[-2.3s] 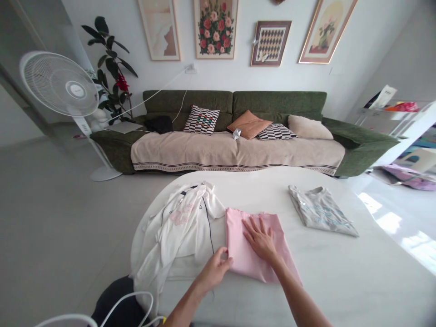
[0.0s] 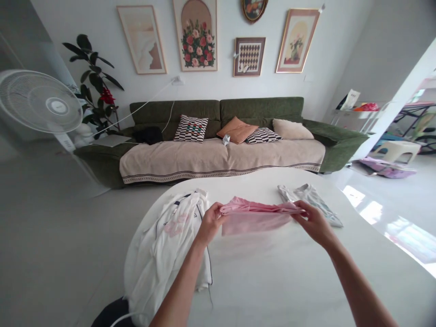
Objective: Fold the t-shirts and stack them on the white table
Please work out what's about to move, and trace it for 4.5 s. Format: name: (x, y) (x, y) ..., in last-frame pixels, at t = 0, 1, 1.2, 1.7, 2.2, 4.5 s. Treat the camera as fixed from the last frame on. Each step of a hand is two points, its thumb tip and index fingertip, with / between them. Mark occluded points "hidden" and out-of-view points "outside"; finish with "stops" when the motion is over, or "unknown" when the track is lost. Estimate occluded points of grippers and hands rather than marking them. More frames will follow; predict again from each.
pink t-shirt: (258, 216) (260, 257) (262, 283) (266, 284) (270, 286) (311, 201)
left hand: (228, 218)/(228, 213) (228, 254)/(232, 245) outside (249, 264)/(243, 242) (238, 246)/(235, 247) (294, 210)/(282, 200)

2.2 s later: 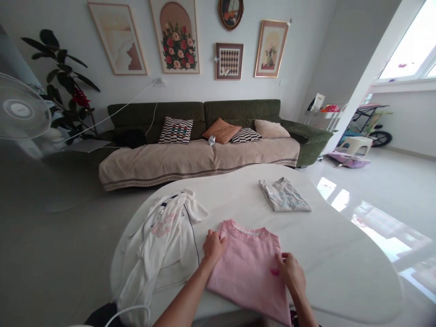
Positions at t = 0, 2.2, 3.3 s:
pink t-shirt: (249, 266) (284, 191) (282, 197)
left hand: (223, 237)/(220, 239) (272, 201)/(262, 193) (173, 292)/(171, 276)
right hand: (280, 253)/(280, 257) (280, 196)/(281, 191) (166, 260)/(162, 261)

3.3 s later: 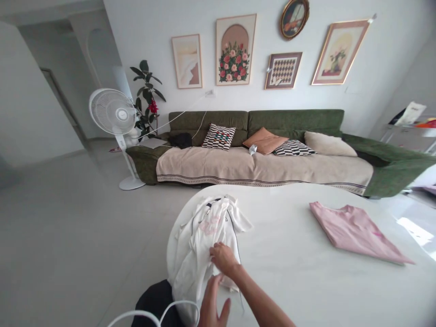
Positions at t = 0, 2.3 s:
white t-shirt with pink print: (203, 241) (281, 257)
left hand: (228, 295)/(224, 278) outside
right hand: (215, 259)/(212, 259) (357, 290)/(352, 283)

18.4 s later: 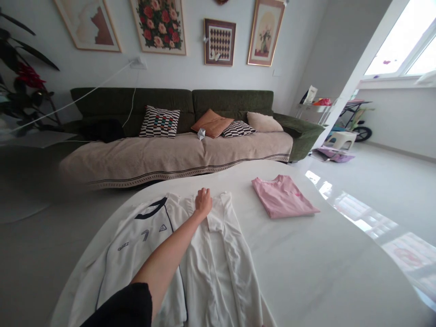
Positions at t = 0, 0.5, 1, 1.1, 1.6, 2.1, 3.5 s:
white t-shirt with pink print: (221, 259) (225, 252) (221, 269) (219, 274) (221, 292) (230, 316) (219, 240)
left hand: (213, 201)/(213, 195) (240, 212)/(236, 200) (235, 313)/(234, 284) outside/(222, 325) outside outside (218, 228)/(215, 214)

